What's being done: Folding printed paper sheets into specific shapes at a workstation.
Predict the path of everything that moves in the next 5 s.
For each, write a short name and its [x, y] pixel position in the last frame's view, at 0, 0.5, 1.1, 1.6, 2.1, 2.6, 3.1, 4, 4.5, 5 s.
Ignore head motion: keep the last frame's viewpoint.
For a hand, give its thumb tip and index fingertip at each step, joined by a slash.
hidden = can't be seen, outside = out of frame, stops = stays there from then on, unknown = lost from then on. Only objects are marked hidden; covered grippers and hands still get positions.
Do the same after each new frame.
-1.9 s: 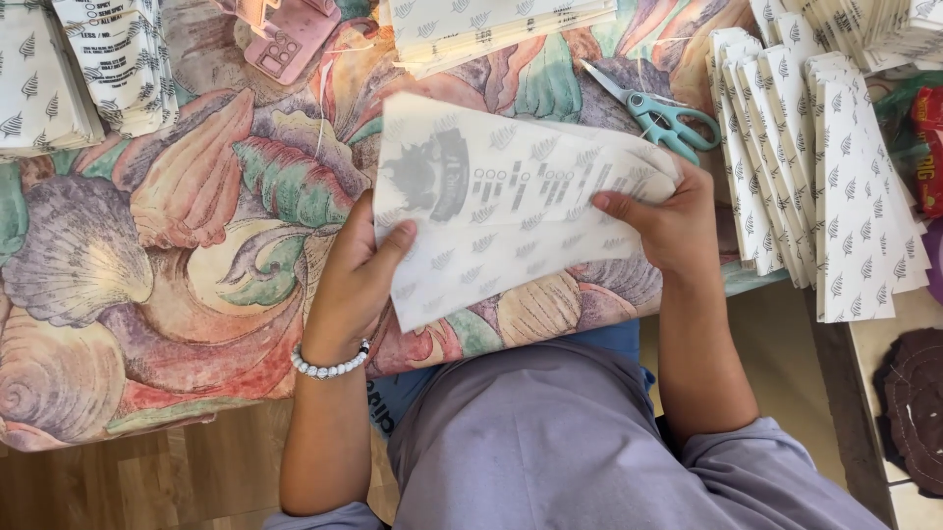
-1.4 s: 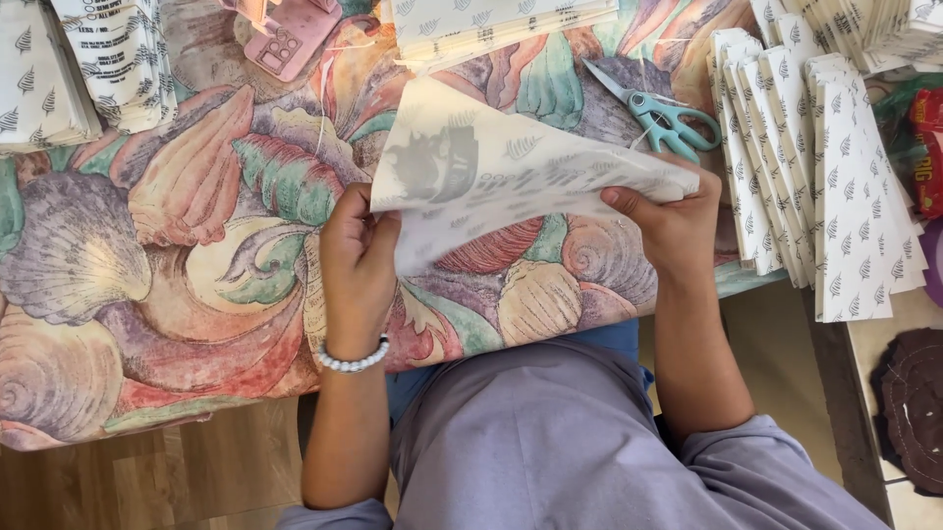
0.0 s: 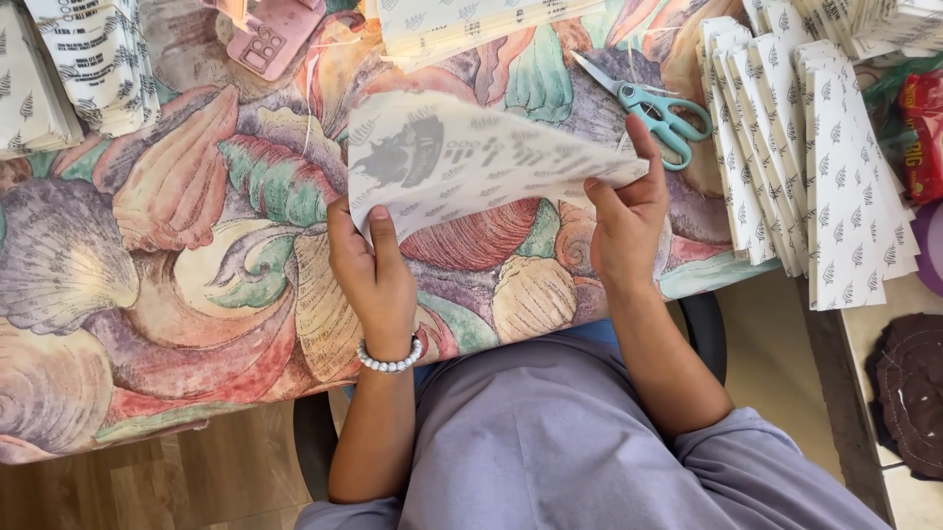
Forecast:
white leaf-printed paper sheet: [483, 159] [478, 184] [480, 198] [473, 167] [480, 165] [479, 162] [469, 165] [465, 167] [499, 263] [494, 241]
left hand: [370, 209]/[373, 194] [357, 215]/[367, 196] [341, 214]/[350, 196] [345, 202]/[361, 187] [356, 210]/[360, 201] [359, 208]/[357, 193] [363, 209]/[364, 194] [356, 211]/[371, 205] [368, 238]/[349, 215] [410, 178]/[411, 177]
right hand: [589, 186]/[637, 131] [574, 189]/[615, 128] [564, 185]/[601, 127] [559, 173]/[595, 132] [581, 159]/[649, 103] [572, 163]/[626, 103] [592, 139]/[625, 75] [489, 115]/[489, 110] [474, 174]/[478, 178] [466, 170]/[475, 169]

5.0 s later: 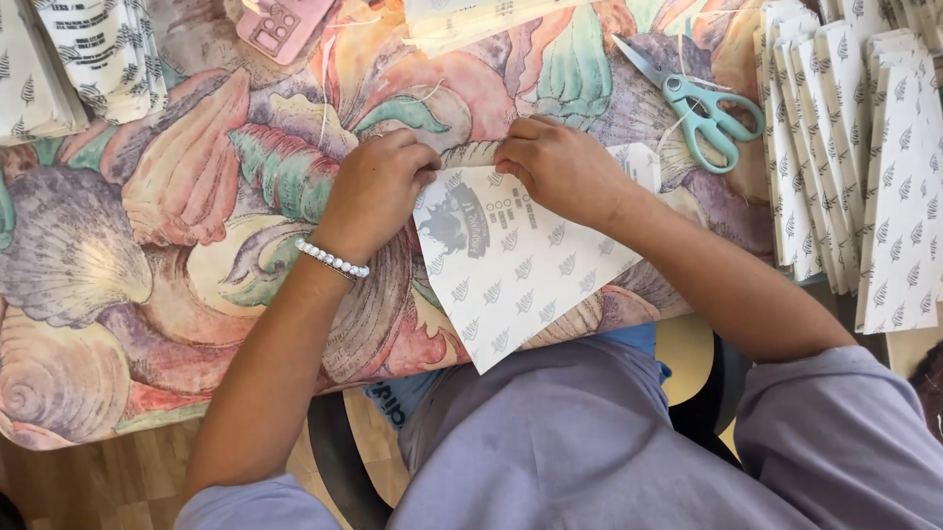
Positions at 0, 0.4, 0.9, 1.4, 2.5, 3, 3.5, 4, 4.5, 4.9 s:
left hand: [436, 173]/[437, 170] [435, 173]/[433, 172] [431, 168]/[427, 175] [425, 177]/[434, 172] [398, 185]/[409, 177] [436, 206]/[462, 175] [448, 208]/[468, 179] [456, 215]/[477, 168] [454, 216]/[485, 166] [455, 217]/[484, 169]
right hand: [497, 167]/[506, 164] [504, 163]/[515, 161] [523, 161]/[514, 155] [523, 168]/[515, 166] [523, 183]/[484, 179] [524, 180]/[513, 173] [545, 180]/[538, 179] [636, 144]/[596, 147] [646, 165]/[578, 154] [635, 166]/[569, 157]

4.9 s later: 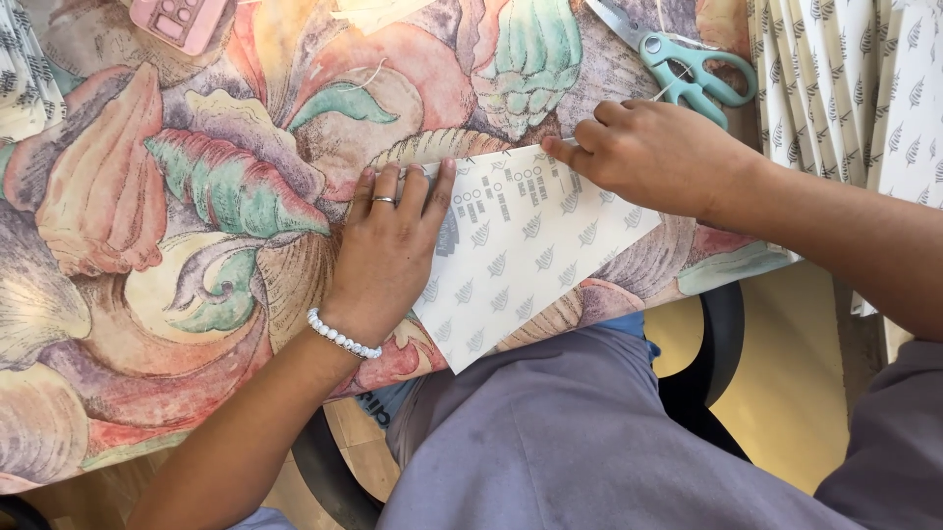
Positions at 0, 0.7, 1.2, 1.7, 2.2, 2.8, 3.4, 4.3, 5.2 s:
white leaf-printed paper sheet: [510, 234] [510, 235] [512, 237] [518, 232] [510, 236] [507, 237] [512, 233] [521, 231] [516, 120]
left hand: [420, 216]/[447, 160] [441, 210]/[477, 152] [440, 208]/[489, 155] [445, 207]/[487, 154] [417, 217]/[433, 165] [423, 213]/[446, 166] [427, 211]/[442, 163] [486, 182]/[471, 149] [441, 184]/[439, 182]
right hand: [619, 141]/[543, 137] [616, 145]/[541, 143] [613, 147]/[541, 141] [660, 145]/[650, 134] [591, 154]/[585, 149] [578, 156]/[573, 151] [543, 163]/[533, 160] [603, 145]/[606, 153] [545, 148]/[546, 123]

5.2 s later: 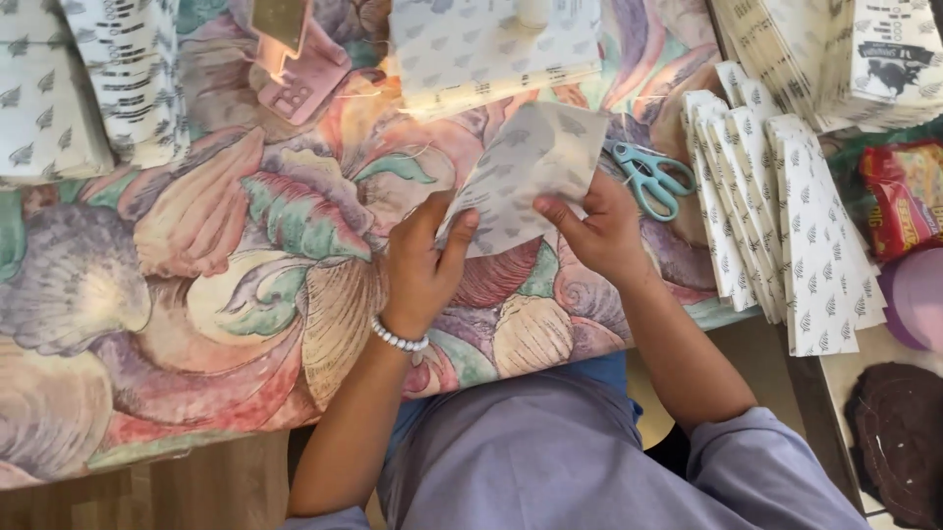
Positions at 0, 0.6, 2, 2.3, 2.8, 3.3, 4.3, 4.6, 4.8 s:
white leaf-printed paper sheet: [523, 177] [555, 255] [523, 252] [520, 251] [517, 250] [517, 256] stops
left hand: [471, 210]/[468, 211] [460, 235]/[443, 194] [442, 306]/[443, 300] [438, 307]/[441, 300] [434, 312]/[441, 304] [435, 321]/[447, 305] [435, 301]/[443, 285] [432, 306]/[442, 287] [431, 307]/[441, 289]
right hand: [542, 201]/[543, 186] [548, 225]/[515, 205] [481, 320]/[473, 317] [484, 293]/[483, 296] [516, 285]/[513, 287] [549, 279]/[547, 282] [548, 280]/[545, 281] [551, 280]/[546, 281] [541, 280]/[543, 284]

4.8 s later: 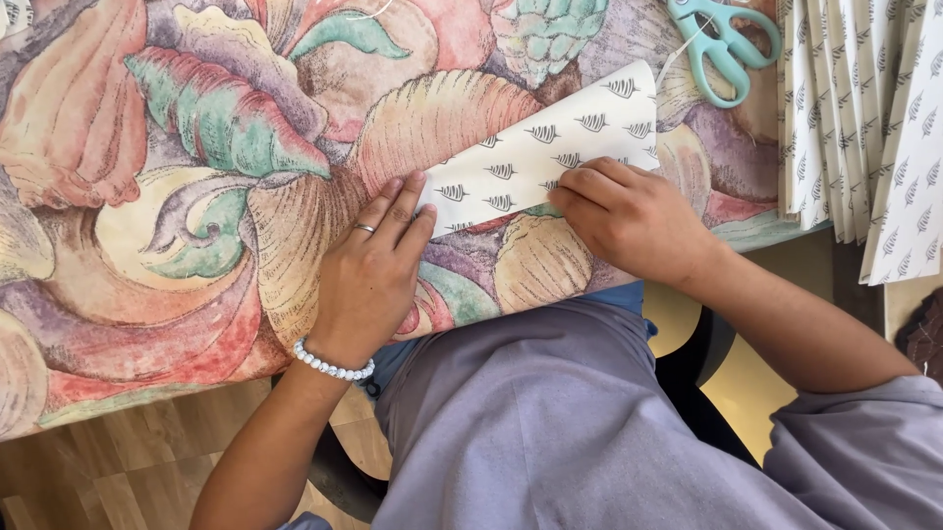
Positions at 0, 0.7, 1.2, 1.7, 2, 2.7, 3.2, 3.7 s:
left hand: [419, 234]/[430, 210] [405, 245]/[430, 208] [403, 244]/[431, 207] [453, 320]/[490, 207] [411, 250]/[457, 212] [431, 231]/[460, 193] [419, 237]/[460, 194] [457, 205]/[433, 178]
right hand: [561, 198]/[563, 201] [482, 210]/[474, 182] [567, 105]/[564, 96] [576, 196]/[561, 192] [606, 183]/[584, 184] [562, 192]/[554, 158] [592, 98]/[604, 91] [488, 181]/[493, 133]

